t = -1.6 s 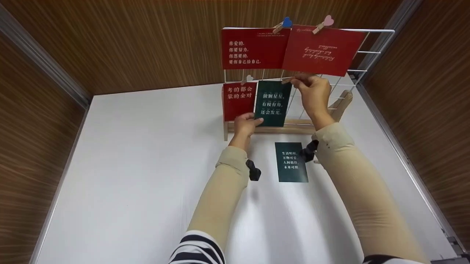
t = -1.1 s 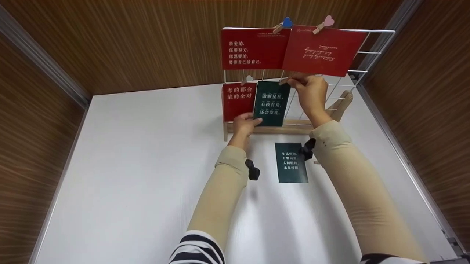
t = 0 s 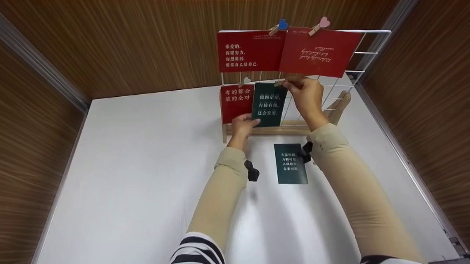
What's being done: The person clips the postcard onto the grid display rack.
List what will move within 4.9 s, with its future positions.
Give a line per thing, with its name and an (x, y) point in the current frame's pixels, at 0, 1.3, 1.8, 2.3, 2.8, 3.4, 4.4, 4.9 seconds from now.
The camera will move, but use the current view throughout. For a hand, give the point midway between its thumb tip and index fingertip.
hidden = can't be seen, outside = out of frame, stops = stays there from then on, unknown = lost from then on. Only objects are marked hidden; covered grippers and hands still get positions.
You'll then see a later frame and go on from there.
right hand: (288, 80) (289, 82) (289, 81) (290, 79) (290, 78) (292, 78) (294, 84) (299, 92)

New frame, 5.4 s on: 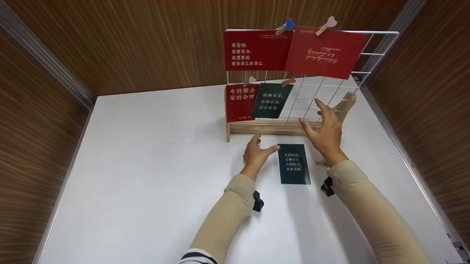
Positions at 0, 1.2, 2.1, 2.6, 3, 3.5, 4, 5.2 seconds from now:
dark green postcard with four lines of text: (294, 164) (294, 164) (293, 164) (290, 165) (291, 167) (291, 168) (294, 172) (294, 173)
left hand: (273, 138) (288, 163) (287, 168) (283, 168) (280, 169) stops
right hand: (311, 108) (333, 139) (333, 159) (331, 162) stops

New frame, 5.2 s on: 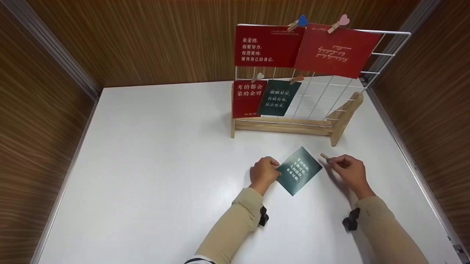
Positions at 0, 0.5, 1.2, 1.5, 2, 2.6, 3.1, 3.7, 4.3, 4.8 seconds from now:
dark green postcard with four lines of text: (298, 171) (296, 166) (299, 144) (299, 136) (302, 127) (308, 115) (313, 110) (314, 108) (312, 106) (310, 106)
wooden clothespin with green heart: (326, 158) (328, 156) (336, 146) (337, 140) (338, 130) (339, 108) (330, 93) (325, 86) (321, 81) (319, 79)
left hand: (283, 168) (281, 167) (284, 152) (285, 144) (288, 137) (293, 127) (298, 123) (300, 122) (297, 120) (296, 120)
right hand: (333, 160) (334, 156) (341, 146) (343, 139) (346, 128) (346, 105) (340, 90) (334, 83) (330, 77) (328, 75)

